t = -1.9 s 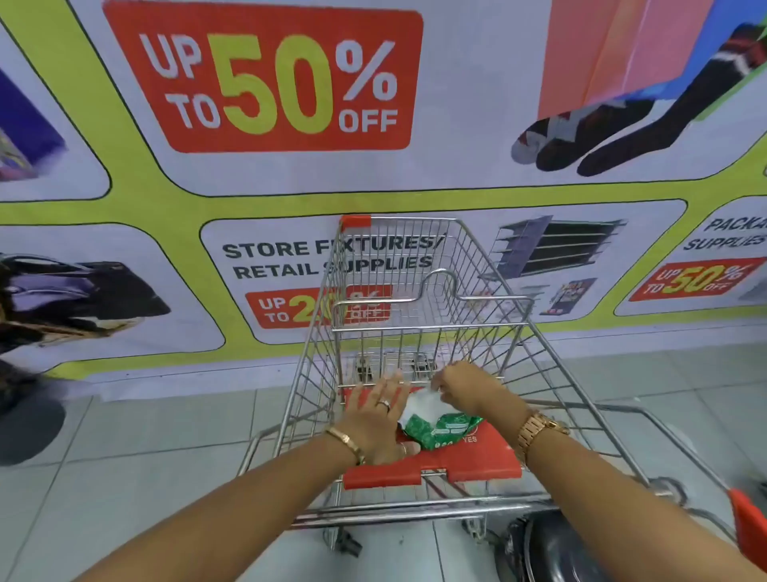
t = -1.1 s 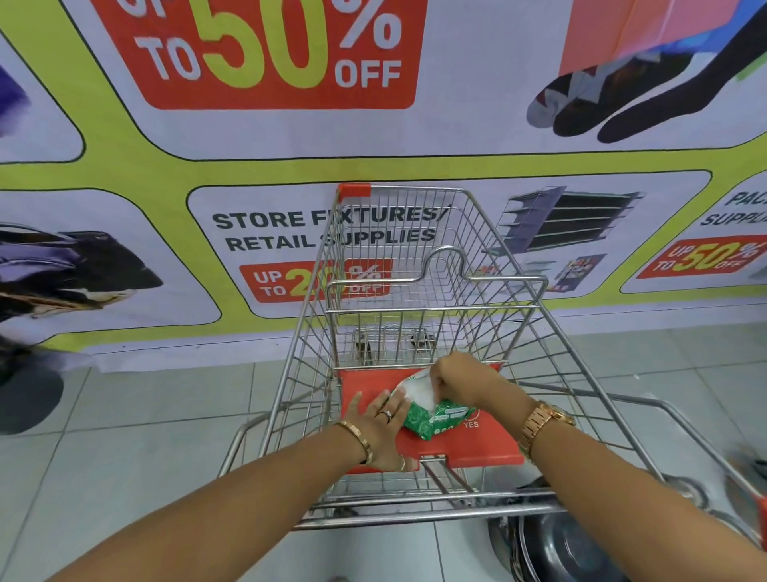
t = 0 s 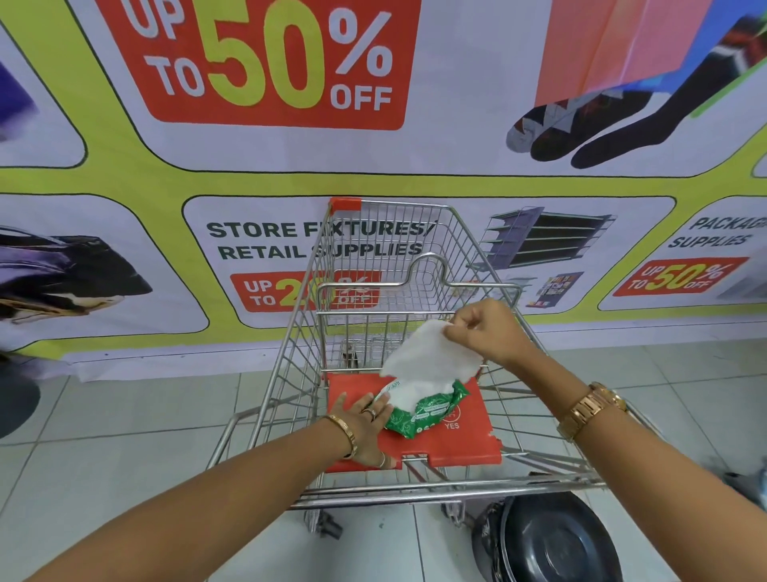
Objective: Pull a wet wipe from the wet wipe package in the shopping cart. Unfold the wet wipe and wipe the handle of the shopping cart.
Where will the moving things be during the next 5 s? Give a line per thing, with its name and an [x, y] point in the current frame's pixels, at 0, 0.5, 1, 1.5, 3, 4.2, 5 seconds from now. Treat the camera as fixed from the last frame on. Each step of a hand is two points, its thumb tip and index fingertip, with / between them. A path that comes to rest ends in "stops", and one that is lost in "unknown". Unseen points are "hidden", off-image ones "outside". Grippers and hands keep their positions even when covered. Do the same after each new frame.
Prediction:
white wet wipe: [429, 359] [444, 324] [455, 316] [428, 314] [407, 309] outside outside
left hand: [397, 459]/[391, 402] [385, 351]/[380, 329] [448, 384]/[436, 344] [371, 318]/[383, 325] [355, 275]/[365, 275] [286, 577]/outside [255, 528]/[245, 493]
right hand: [446, 329]/[463, 341] [440, 300]/[447, 299] [425, 271]/[488, 282] [490, 262]/[491, 249] [475, 295]/[479, 248] [616, 554]/outside [503, 554]/[477, 538]

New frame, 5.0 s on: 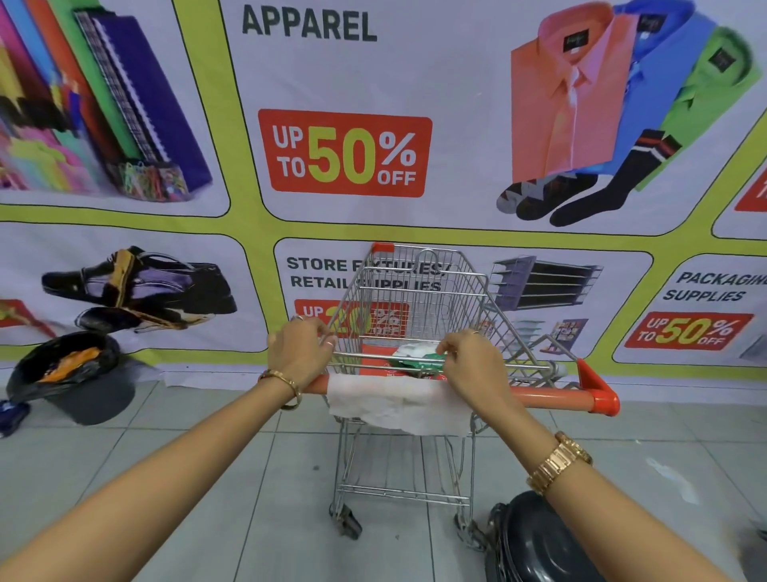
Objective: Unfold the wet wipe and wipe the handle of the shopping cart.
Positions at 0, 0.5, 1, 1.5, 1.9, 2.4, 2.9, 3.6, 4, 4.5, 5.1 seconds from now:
white wet wipe: [399, 402] [407, 395] [414, 390] [411, 389] [413, 390] [441, 396] [462, 399] [466, 395] [470, 395] [489, 398] [478, 399]
left hand: [330, 334]/[324, 328] [312, 337]/[304, 319] [308, 329]/[298, 309] [309, 325]/[294, 301] [314, 325]/[297, 303] [331, 330]/[311, 302] [343, 337]/[321, 307] [338, 336]/[313, 305] stops
right hand: [443, 350]/[434, 352] [360, 362]/[381, 389] [356, 375]/[371, 395] [344, 368]/[352, 382] [337, 365]/[349, 390] [380, 374]/[381, 365] [396, 364]/[404, 377] [407, 369]/[416, 398] [402, 364]/[408, 389] [419, 362]/[429, 390] [410, 366]/[414, 387]

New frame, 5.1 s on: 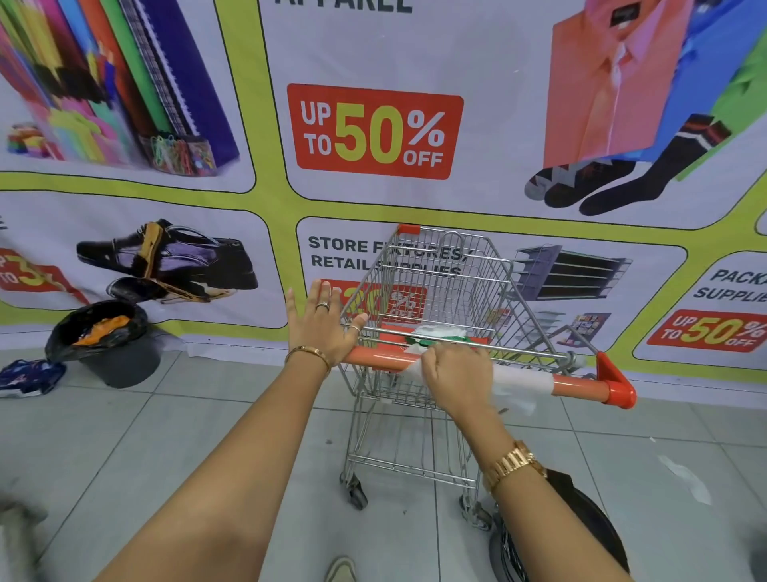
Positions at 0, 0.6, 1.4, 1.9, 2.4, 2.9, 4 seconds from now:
white wet wipe: [500, 382] [496, 382] [529, 383] [547, 393] [568, 392] [482, 376] [442, 357]
right hand: [433, 346]/[436, 367] [426, 348]/[428, 362] [462, 355]/[461, 370] [473, 347]/[473, 370] [507, 351]/[505, 372] [417, 342]/[410, 361] [416, 320]/[391, 333]

